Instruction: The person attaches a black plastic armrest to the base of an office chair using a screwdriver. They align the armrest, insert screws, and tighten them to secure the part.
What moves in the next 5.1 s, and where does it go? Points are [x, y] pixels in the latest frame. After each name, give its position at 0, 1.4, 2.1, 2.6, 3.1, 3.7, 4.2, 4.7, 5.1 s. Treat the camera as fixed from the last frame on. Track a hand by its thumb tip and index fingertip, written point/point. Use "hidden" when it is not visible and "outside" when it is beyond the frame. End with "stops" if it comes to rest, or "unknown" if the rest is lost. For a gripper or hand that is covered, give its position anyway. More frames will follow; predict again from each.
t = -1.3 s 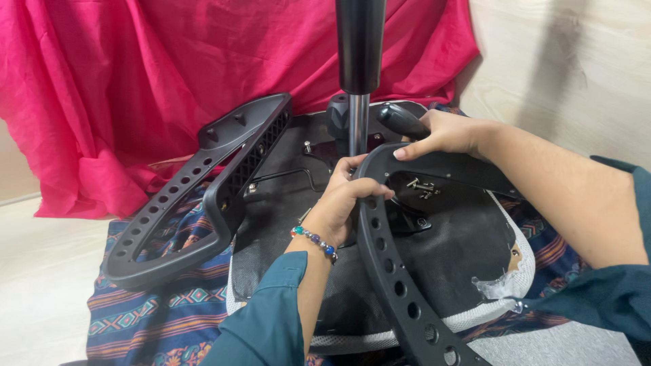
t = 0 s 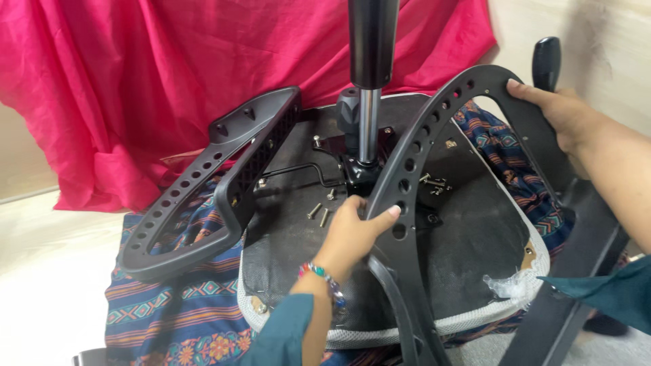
black perforated plastic armrest: [415, 163] [386, 186] [380, 172] [377, 174] stops
black-handled screwdriver: [547, 79] [538, 167] [553, 140] [543, 185] [508, 210] [543, 191] [545, 192] [543, 199] [544, 201]
left hand: [398, 211]/[379, 209] [394, 192]/[409, 201] [373, 176]/[400, 179] [375, 176]/[400, 179] [379, 176]/[401, 177] [402, 187]/[410, 190] [427, 183]/[431, 183] [436, 189]/[437, 187] [439, 192]/[435, 182]
right hand: [513, 85]/[514, 104] [506, 165]/[512, 198] [515, 139]/[561, 154] [499, 167]/[484, 173] [461, 193]/[462, 187] [516, 167]/[496, 178] [520, 167]/[498, 178] stops

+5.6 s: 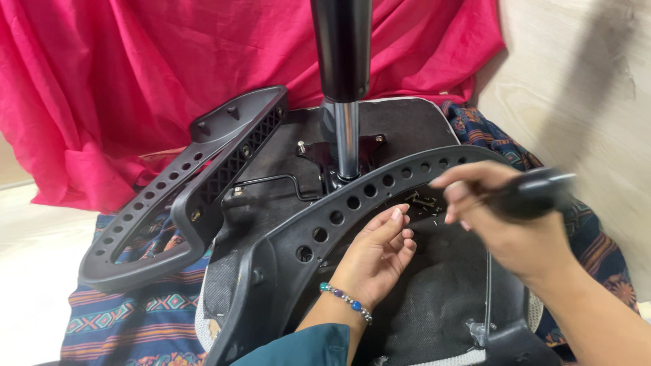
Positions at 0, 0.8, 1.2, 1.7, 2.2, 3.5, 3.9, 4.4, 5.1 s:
black-handled screwdriver: [514, 198] [417, 226] [401, 223] [415, 203] [417, 167] [407, 173] [410, 173] [420, 158] [513, 156]
small metal screw: [406, 210] hidden hidden [393, 209] hidden hidden hidden hidden [391, 196]
left hand: [395, 211]/[405, 208] [386, 210]/[398, 212] [386, 212]/[394, 208] [386, 209]/[400, 216] [358, 198]/[383, 203] [385, 200]/[386, 204] stops
right hand: [451, 191]/[441, 188] [410, 227]/[394, 210] [405, 225]/[394, 209] [405, 212]/[404, 205] [398, 178]/[412, 174] [390, 191]/[404, 186] [391, 186]/[405, 185] [396, 174]/[411, 186] [449, 163]/[483, 137]

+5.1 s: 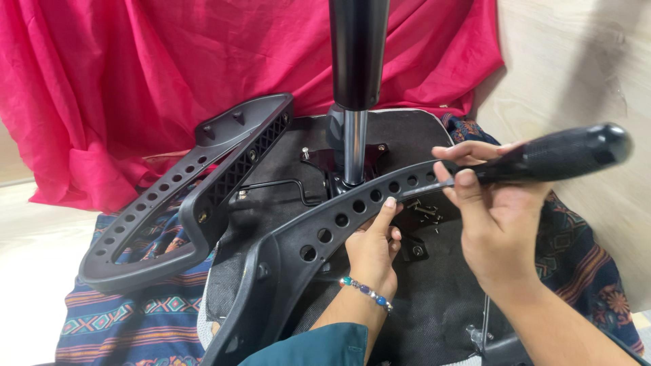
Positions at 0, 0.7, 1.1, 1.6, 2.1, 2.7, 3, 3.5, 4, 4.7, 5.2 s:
black-handled screwdriver: [519, 166] [495, 166] [479, 153] [448, 159] [450, 138] [433, 157] [418, 148] [444, 163] [408, 162] [447, 142] [462, 157]
left hand: [391, 201]/[393, 205] [391, 202]/[392, 205] [378, 203]/[394, 206] [378, 202]/[399, 208] [377, 205]/[404, 208] [380, 204]/[401, 214] [378, 206]/[403, 212] [379, 206]/[404, 212] [380, 206]/[406, 211] [377, 198]/[404, 206] [366, 193]/[395, 204]
right hand: [457, 171]/[491, 147] [440, 177]/[473, 154] [428, 174]/[455, 144] [416, 189]/[427, 165] [433, 158]/[414, 144] [384, 182]/[390, 175] [407, 179]/[384, 167] [398, 179]/[401, 173] [401, 195]/[385, 170] [416, 176]/[397, 157] [406, 179]/[423, 163]

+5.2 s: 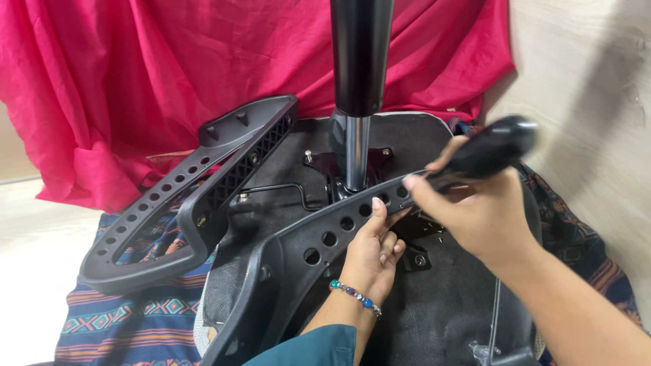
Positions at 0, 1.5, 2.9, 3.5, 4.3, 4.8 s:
black-handled screwdriver: [471, 163] [453, 133] [441, 171] [465, 159] [429, 164] [463, 162]
right hand: [413, 185]/[430, 168] [405, 155]/[404, 126] [411, 208]/[407, 188] [407, 186]/[409, 172] [422, 209]/[400, 196] [411, 179]/[422, 173]

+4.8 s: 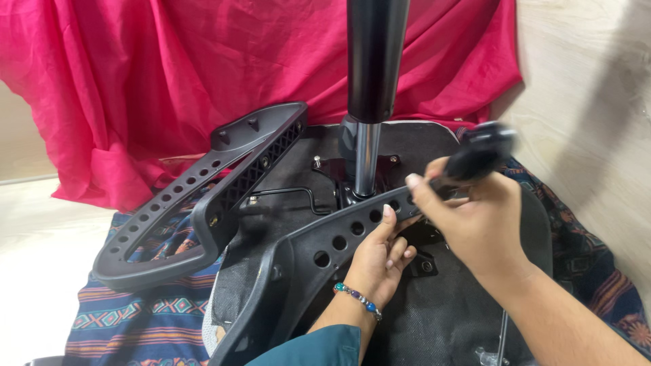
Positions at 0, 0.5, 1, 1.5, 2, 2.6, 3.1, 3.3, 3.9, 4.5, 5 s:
black-handled screwdriver: [466, 167] [439, 165] [449, 181] [414, 201] [425, 175] [430, 170] [455, 152] [430, 171] [441, 182] [452, 171] [452, 156]
left hand: [384, 206]/[409, 221] [381, 209]/[412, 218] [383, 208]/[415, 225] [384, 207]/[406, 220] [387, 205]/[416, 220] [382, 205]/[421, 222] [384, 206]/[419, 221] [383, 208]/[411, 214] [387, 206]/[417, 223] [387, 206]/[420, 221] [386, 205]/[423, 221]
right hand: [416, 182]/[427, 177] [416, 204]/[411, 190] [407, 193]/[412, 189] [409, 228]/[392, 213] [403, 207]/[411, 190] [417, 205]/[401, 157] [419, 193]/[414, 186] [403, 210]/[403, 205] [404, 202]/[409, 195] [416, 206]/[423, 200] [414, 202]/[415, 211]

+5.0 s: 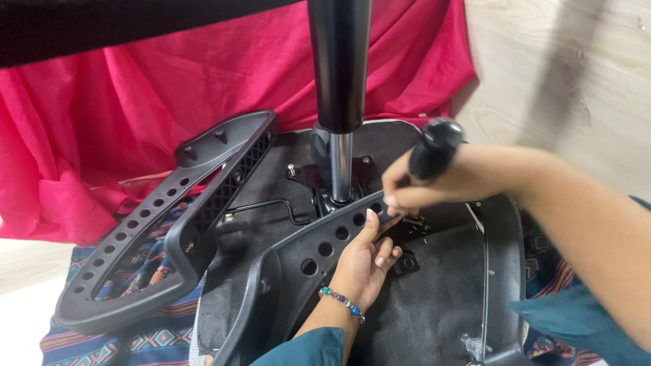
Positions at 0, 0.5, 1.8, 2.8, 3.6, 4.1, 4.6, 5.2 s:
black perforated plastic armrest: [375, 209] [376, 210] [377, 212] [376, 213] [379, 210] [377, 214] [379, 211] [403, 208]
black-handled screwdriver: [429, 159] [446, 169] [428, 147] [416, 175] [424, 156] [455, 179] [526, 229] [420, 250]
left hand: [368, 209]/[405, 222] [368, 209]/[405, 221] [372, 210]/[408, 222] [372, 208]/[393, 221] [373, 209]/[408, 223] [341, 223]/[373, 226] [317, 239]/[355, 229] [350, 215]/[378, 216]
right hand: [397, 207]/[398, 215] [397, 174]/[400, 199] [374, 171]/[395, 197] [383, 219]/[377, 192] [375, 175]/[396, 205] [397, 170]/[404, 205] [448, 215]/[450, 238] [448, 250]/[425, 234]

